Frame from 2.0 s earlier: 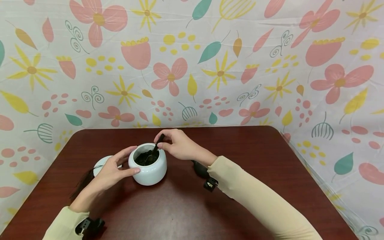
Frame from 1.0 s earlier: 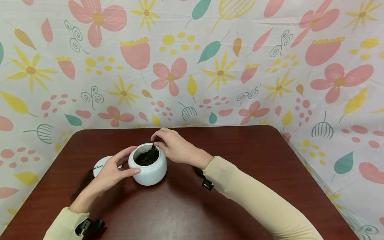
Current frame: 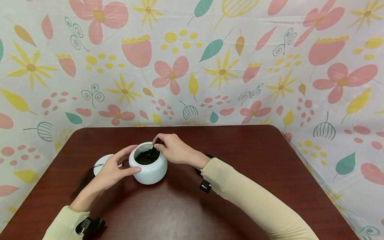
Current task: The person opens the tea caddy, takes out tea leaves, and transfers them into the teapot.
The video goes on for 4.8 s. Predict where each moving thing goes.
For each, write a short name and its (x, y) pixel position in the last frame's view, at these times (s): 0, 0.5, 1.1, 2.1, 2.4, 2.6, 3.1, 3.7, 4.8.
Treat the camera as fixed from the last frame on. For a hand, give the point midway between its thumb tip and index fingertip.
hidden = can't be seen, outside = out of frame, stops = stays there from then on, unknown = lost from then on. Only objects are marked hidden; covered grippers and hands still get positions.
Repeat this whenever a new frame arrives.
dark wooden tea scoop: (154, 147) (155, 147) (155, 148) (153, 147) (154, 147) (155, 146) (157, 148) (160, 145) (185, 138)
right hand: (159, 145) (159, 147) (159, 146) (157, 148) (158, 148) (160, 147) (166, 144) (171, 140) (201, 130)

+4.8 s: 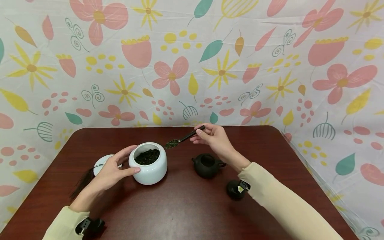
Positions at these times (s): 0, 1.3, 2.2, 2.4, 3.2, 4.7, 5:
dark wooden tea scoop: (185, 138) (223, 151) (217, 148) (210, 146) (166, 141) (150, 147) (151, 147)
right hand: (201, 130) (237, 146) (228, 147) (221, 143) (179, 139) (155, 147) (156, 147)

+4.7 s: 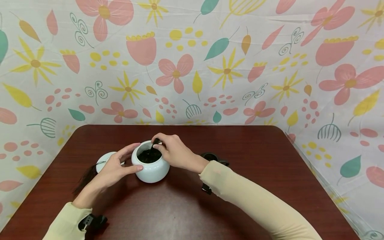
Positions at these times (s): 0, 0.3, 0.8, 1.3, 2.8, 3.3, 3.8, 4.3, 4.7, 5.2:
dark wooden tea scoop: (153, 146) (154, 146) (155, 146) (157, 147) (162, 144) (165, 143) (169, 141) (195, 139) (220, 147) (227, 151)
right hand: (159, 146) (159, 146) (160, 146) (164, 144) (175, 137) (179, 135) (185, 133) (211, 133) (236, 141) (242, 146)

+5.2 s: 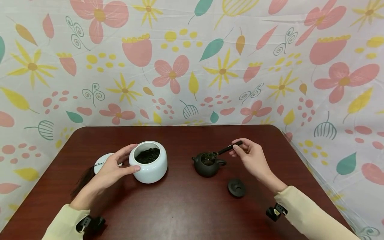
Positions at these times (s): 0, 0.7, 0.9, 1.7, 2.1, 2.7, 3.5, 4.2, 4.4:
dark wooden tea scoop: (224, 150) (221, 150) (220, 147) (178, 137) (161, 141) (150, 145) (152, 146) (158, 146) (159, 145)
right hand: (238, 145) (234, 147) (233, 143) (193, 131) (173, 136) (158, 141) (156, 145) (171, 139) (172, 138)

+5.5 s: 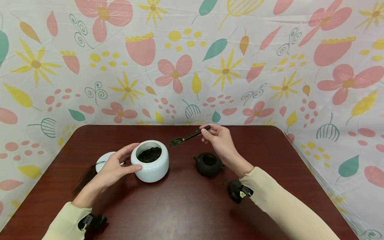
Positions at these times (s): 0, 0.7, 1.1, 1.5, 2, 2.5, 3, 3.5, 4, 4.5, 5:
dark wooden tea scoop: (190, 136) (217, 145) (225, 150) (225, 151) (224, 150) (232, 150) (247, 151) (258, 156) (264, 162) (264, 165) (266, 169)
right hand: (207, 129) (233, 140) (241, 145) (238, 146) (238, 147) (246, 147) (261, 150) (273, 155) (278, 162) (280, 168) (281, 174)

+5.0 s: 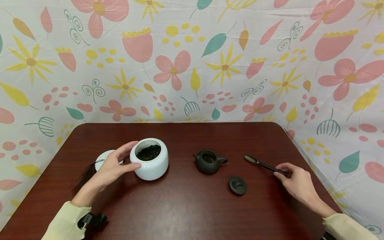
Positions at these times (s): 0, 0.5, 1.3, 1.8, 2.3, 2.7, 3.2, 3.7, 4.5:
round dark clay teapot lid: (238, 185) (238, 185) (238, 185) (238, 185) (238, 185) (238, 185) (237, 185) (236, 184) (226, 163)
left hand: (145, 153) (145, 153) (138, 153) (147, 149) (188, 170) (204, 175) (207, 162) (211, 157) (211, 158)
right hand: (281, 171) (280, 172) (278, 175) (277, 174) (268, 173) (252, 178) (244, 183) (243, 183) (235, 162)

